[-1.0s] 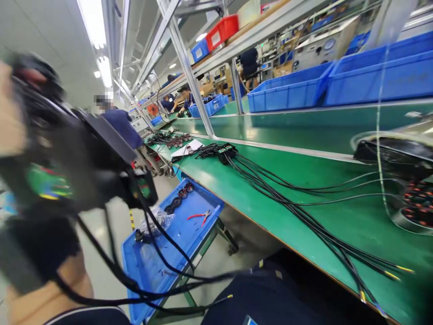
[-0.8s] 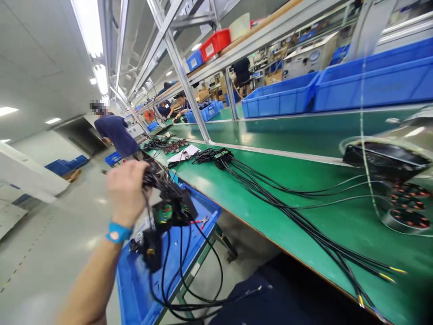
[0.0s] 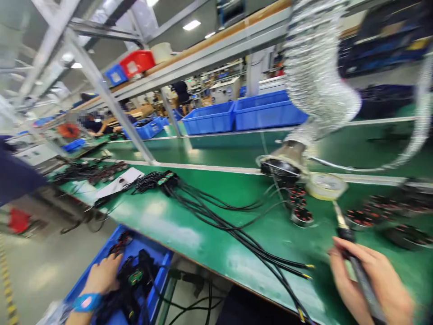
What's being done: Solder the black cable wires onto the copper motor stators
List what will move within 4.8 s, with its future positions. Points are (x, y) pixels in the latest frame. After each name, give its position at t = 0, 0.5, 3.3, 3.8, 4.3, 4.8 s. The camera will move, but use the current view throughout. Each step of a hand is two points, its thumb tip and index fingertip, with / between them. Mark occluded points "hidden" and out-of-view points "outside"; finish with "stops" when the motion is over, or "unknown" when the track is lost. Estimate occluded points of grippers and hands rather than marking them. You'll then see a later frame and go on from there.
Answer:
black cable harness with green circuit board: (134, 282) (153, 273) stops
soldering iron: (353, 257) (406, 272) hidden (360, 272) (368, 280) (355, 273)
copper motor stator: (357, 219) (357, 219) (323, 254) (330, 262) (332, 259) (325, 255)
left hand: (116, 278)/(128, 257) (288, 234)/(286, 234) (324, 242)/(307, 250) (332, 251)/(325, 256) (301, 278)/(298, 275) (301, 302)/(288, 290)
right hand: (336, 249)/(337, 239) (380, 248)/(372, 230) unknown

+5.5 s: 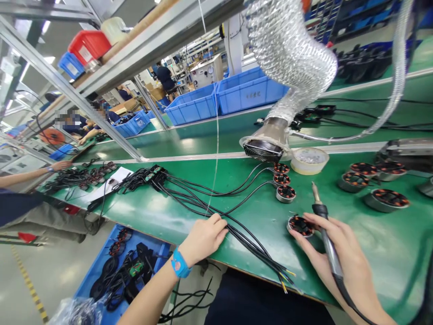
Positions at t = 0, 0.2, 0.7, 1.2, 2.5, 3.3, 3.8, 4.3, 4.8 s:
soldering iron: (327, 239) (325, 238) (325, 238) (328, 240) (327, 231) (324, 245) (327, 235) (332, 231) (341, 232)
copper motor stator: (301, 227) (300, 226) (300, 226) (302, 227) (298, 220) (301, 221) (303, 223) (297, 218) (298, 220)
black cable with stripped wire ends: hidden hidden (202, 208) (212, 213) (215, 211) (213, 211) (220, 213) (213, 210) (218, 210)
left hand: (226, 232)/(228, 227) (225, 231)/(228, 222) (197, 208)/(196, 209) (215, 210)/(216, 213) (291, 216)/(293, 215) (287, 219)/(280, 225) (290, 222)/(291, 222) (292, 224)/(289, 229) (285, 211)/(281, 215)
right hand: (297, 228)/(306, 213) (297, 227)/(304, 211) (299, 226)/(304, 211) (298, 228)/(305, 215) (302, 223)/(307, 207) (299, 228)/(301, 230) (294, 222)/(302, 213) (299, 217)/(303, 209) (316, 215)/(314, 205)

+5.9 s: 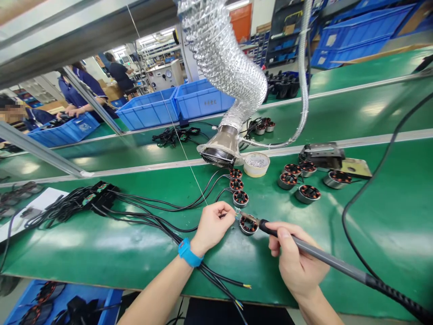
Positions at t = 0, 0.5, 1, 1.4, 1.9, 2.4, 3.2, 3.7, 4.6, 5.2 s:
soldering iron: (299, 245) (298, 246) (302, 247) (303, 248) (303, 249) (286, 239) (255, 232) (257, 234) (300, 250) (302, 257)
left hand: (235, 215)/(236, 218) (235, 214)/(236, 218) (234, 215)/(236, 219) (234, 215)/(236, 218) (234, 214)/(235, 218) (235, 214)/(236, 218) (246, 232)/(236, 227) unknown
right hand: (279, 226)/(266, 225) (276, 228)/(264, 227) (283, 229)/(271, 226) (284, 230)/(272, 227) (282, 230)/(270, 226) (267, 224)/(261, 215) (247, 233)/(239, 215) (247, 234)/(241, 216) (280, 230)/(273, 225) (283, 236)/(271, 237)

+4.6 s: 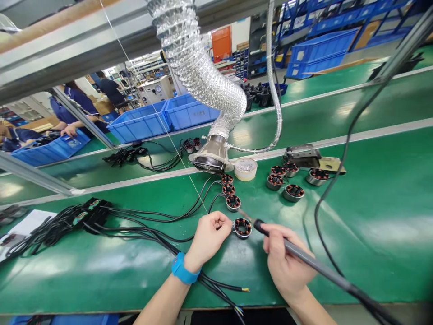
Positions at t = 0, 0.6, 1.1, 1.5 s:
soldering iron: (288, 246) (291, 252) (296, 254) (298, 254)
right hand: (269, 229)/(262, 225) (272, 235)/(262, 237) (278, 234)/(268, 236) (278, 232)/(266, 233)

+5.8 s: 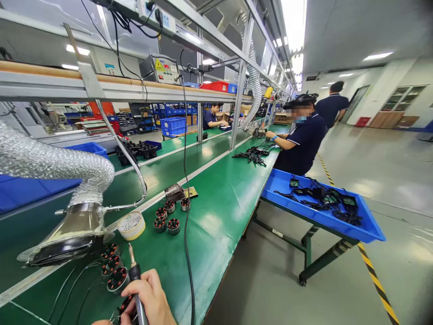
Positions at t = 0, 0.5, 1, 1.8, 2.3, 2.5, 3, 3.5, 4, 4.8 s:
soldering iron: (137, 293) (156, 296) (160, 300) (166, 307) (168, 304) (151, 297) (133, 295) (151, 289) stops
copper motor stator: (127, 308) (123, 304) (123, 304) (123, 304) (123, 304) (123, 304) (125, 303) (138, 300) stops
right hand: outside/(119, 295) (148, 290)/(140, 290) unknown

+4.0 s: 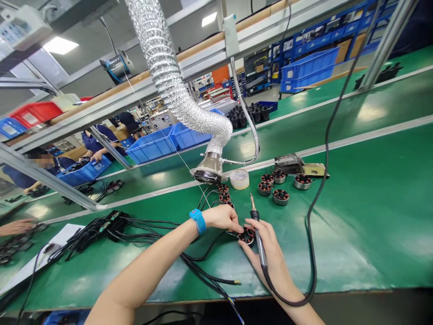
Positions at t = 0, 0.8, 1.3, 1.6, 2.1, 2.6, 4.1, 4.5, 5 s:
soldering iron: (258, 237) (257, 235) (251, 233) (246, 234) (248, 232) (254, 234) (263, 227) (291, 200) (303, 209)
copper motor stator: (246, 236) (246, 236) (244, 235) (241, 234) (243, 234) (244, 235) (232, 221) stops
copper motor stator: (281, 197) (281, 197) (281, 197) (281, 197) (281, 197) (281, 197) (281, 197) (282, 197) (293, 211)
black cable with stripped wire ends: (181, 251) (181, 252) (179, 254) (178, 254) (176, 254) (179, 254) (175, 242) (171, 242) (171, 242)
left hand: (247, 234)/(235, 232) (242, 231)/(236, 236) (241, 235)/(233, 237) (240, 236)/(231, 237) (236, 233)/(231, 240) (236, 233)/(228, 241) (224, 210)/(223, 215) (217, 241)/(223, 249) (214, 258)/(222, 260)
right hand: (246, 237)/(246, 221) (246, 237)/(245, 221) (243, 232)/(236, 219) (240, 231)/(230, 220) (241, 230)/(233, 219) (245, 230)/(239, 220) (254, 221)/(250, 208) (281, 200)/(280, 185) (284, 209)/(290, 196)

